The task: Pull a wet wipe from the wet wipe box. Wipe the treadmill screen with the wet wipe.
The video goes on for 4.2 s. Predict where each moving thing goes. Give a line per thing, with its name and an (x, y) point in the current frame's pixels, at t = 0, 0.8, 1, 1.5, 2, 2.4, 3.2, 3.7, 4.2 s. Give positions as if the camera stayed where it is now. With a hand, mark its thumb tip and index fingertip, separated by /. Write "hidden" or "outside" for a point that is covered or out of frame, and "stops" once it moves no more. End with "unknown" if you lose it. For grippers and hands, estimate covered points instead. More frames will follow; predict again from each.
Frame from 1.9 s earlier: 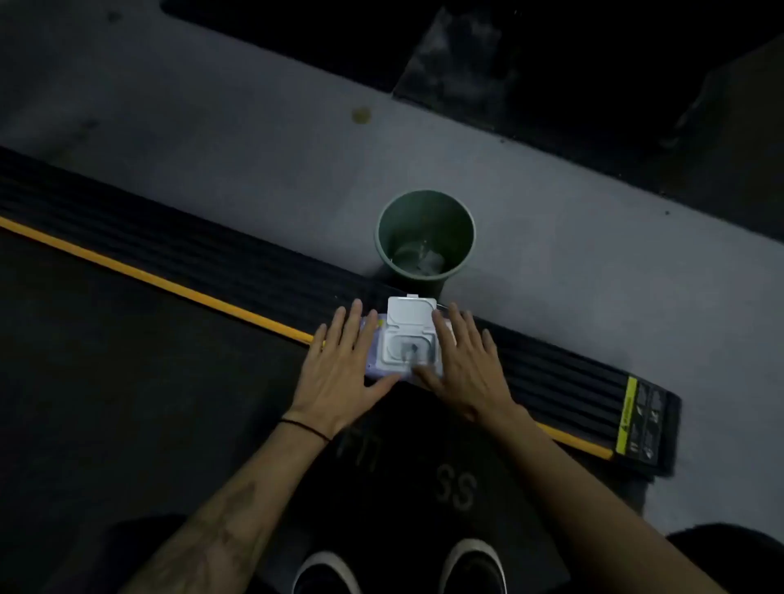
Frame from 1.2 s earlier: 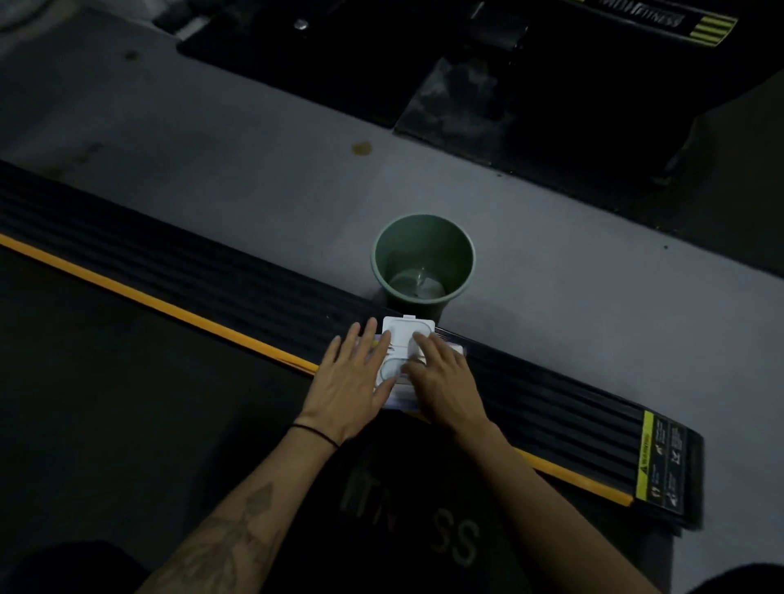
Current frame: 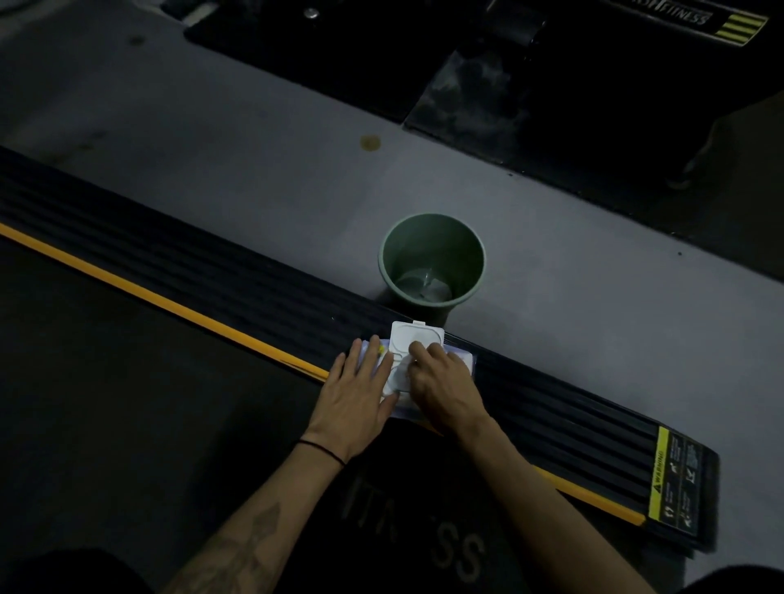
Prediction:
white wet wipe: hidden (410, 368) (408, 359) (413, 325) (410, 349) (417, 352) (409, 362) (420, 354) (437, 336)
left hand: (396, 389)/(382, 359) (398, 389)/(390, 343) (395, 388)/(385, 357) (414, 340)/(409, 336) (405, 340)/(405, 339) (395, 335)/(394, 336) (383, 325)/(379, 331) (368, 334)/(363, 303) (401, 339)/(365, 290)
right hand: (409, 374)/(413, 358) (419, 380)/(428, 378) (422, 354)/(428, 350) (434, 322)/(432, 322) (423, 341)/(410, 343) (418, 342)/(409, 333) (435, 353)/(423, 342) (478, 331)/(444, 327) (469, 324)/(439, 321)

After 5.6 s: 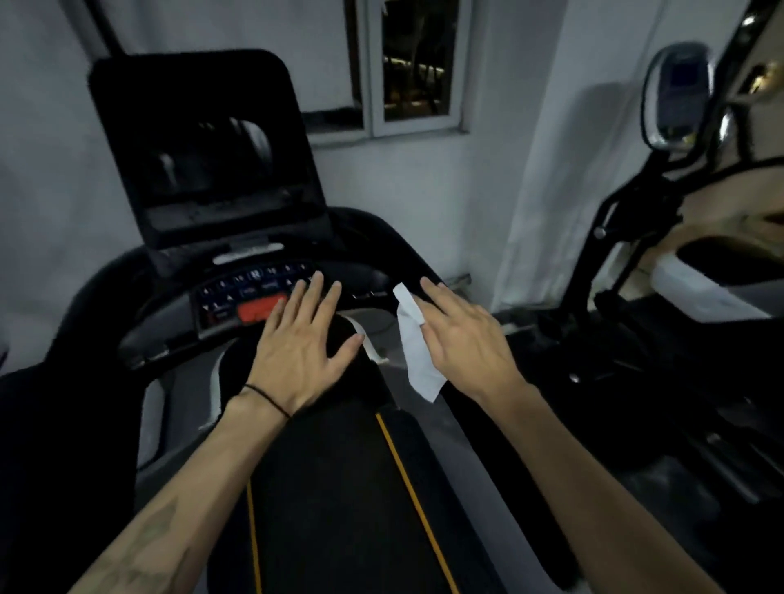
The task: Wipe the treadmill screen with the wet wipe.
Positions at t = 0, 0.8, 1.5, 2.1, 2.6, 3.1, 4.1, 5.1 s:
white wet wipe: (418, 344) (250, 157) (170, 136) (134, 119) (137, 125) (145, 114) (138, 137) (135, 141)
left hand: (357, 331)/(333, 282) (218, 151)/(192, 130) (133, 138)/(116, 126) (127, 148)/(108, 134) (125, 144)/(110, 131) (111, 143)/(109, 132) (120, 155)/(109, 128) (140, 170)/(113, 148)
right hand: (429, 320)/(415, 299) (254, 143)/(250, 144) (178, 120)/(176, 124) (126, 130)/(134, 129) (129, 141)/(136, 148) (125, 121)/(140, 141) (129, 149)/(135, 162) (112, 151)/(128, 160)

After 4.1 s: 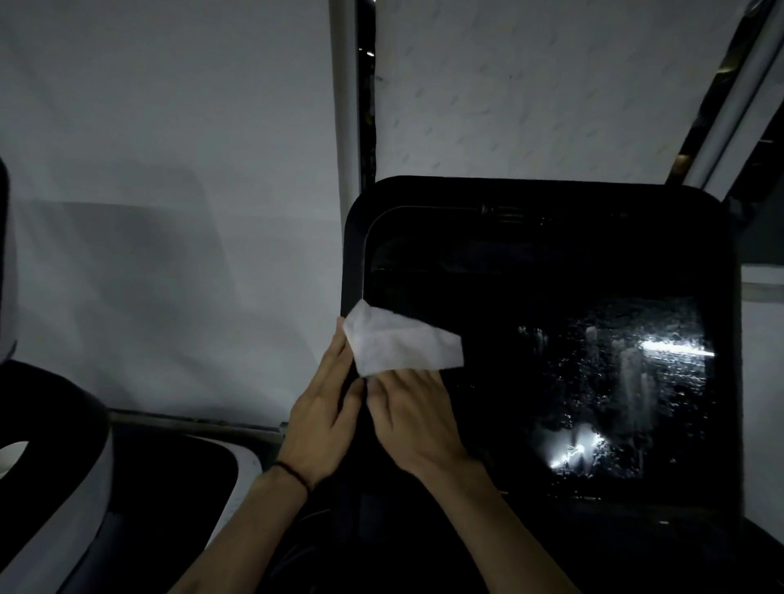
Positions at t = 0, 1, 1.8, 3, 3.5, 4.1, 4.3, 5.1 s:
white wet wipe: (399, 343) (391, 351) (413, 359) (392, 362) (400, 394) (414, 409) (405, 388) (414, 436)
left hand: (356, 378)/(357, 325) (382, 419)/(348, 357) (376, 418)/(344, 356) (378, 421)/(344, 354) (371, 422)/(345, 358) (361, 424)/(342, 363) (352, 419)/(345, 363) (361, 415)/(351, 364)
right hand: (378, 376)/(375, 386) (349, 386)/(362, 371) (368, 391)/(388, 395) (350, 398)/(374, 391) (351, 432)/(378, 435) (386, 444)/(396, 461) (388, 427)/(394, 437) (391, 482)/(397, 458)

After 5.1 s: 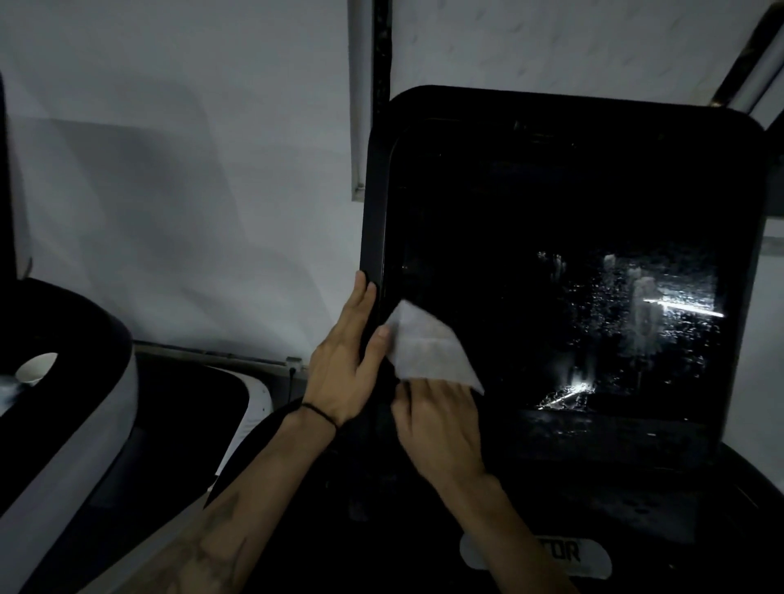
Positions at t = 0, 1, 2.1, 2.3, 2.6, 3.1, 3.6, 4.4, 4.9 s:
white wet wipe: (429, 350) (417, 378) (415, 368) (418, 390) (430, 388) (417, 377) (421, 404) (422, 384) (462, 403)
right hand: (407, 388)/(411, 370) (391, 411)/(391, 402) (384, 392)/(386, 386) (396, 429)/(396, 432) (409, 423)/(412, 418) (394, 411)/(394, 407) (396, 449)/(398, 450) (396, 425)/(397, 428) (433, 436)/(439, 421)

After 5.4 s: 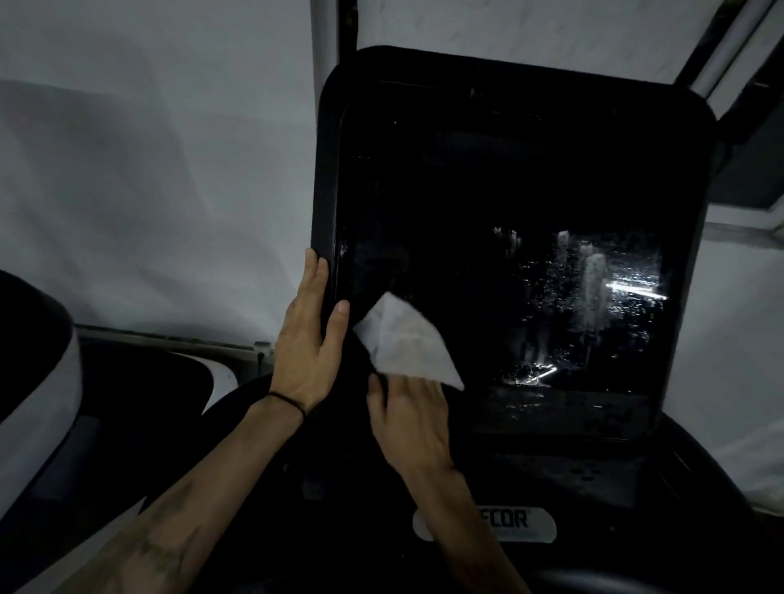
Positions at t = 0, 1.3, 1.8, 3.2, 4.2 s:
white wet wipe: (407, 343) (412, 366) (428, 306) (443, 259) (419, 236)
right hand: (381, 374)/(392, 357) (382, 396)/(399, 377) (399, 330)/(411, 326) (407, 281)/(421, 299) (381, 258)/(399, 286)

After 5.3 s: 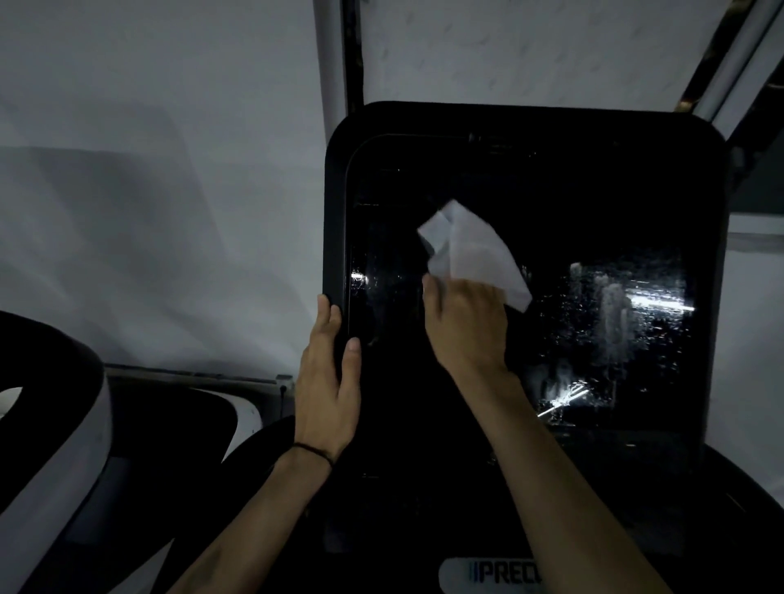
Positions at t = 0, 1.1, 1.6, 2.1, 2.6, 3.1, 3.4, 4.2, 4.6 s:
white wet wipe: (472, 255) (463, 313) (476, 312) (456, 335) (478, 340) (459, 357) (454, 372) (468, 378) (455, 368)
right hand: (431, 273)/(448, 308) (416, 336)/(435, 319) (433, 333)/(454, 372) (414, 368)/(434, 374) (439, 366)/(455, 386) (421, 387)/(437, 378) (415, 402)/(433, 389) (433, 402)/(451, 353) (423, 392)/(454, 346)

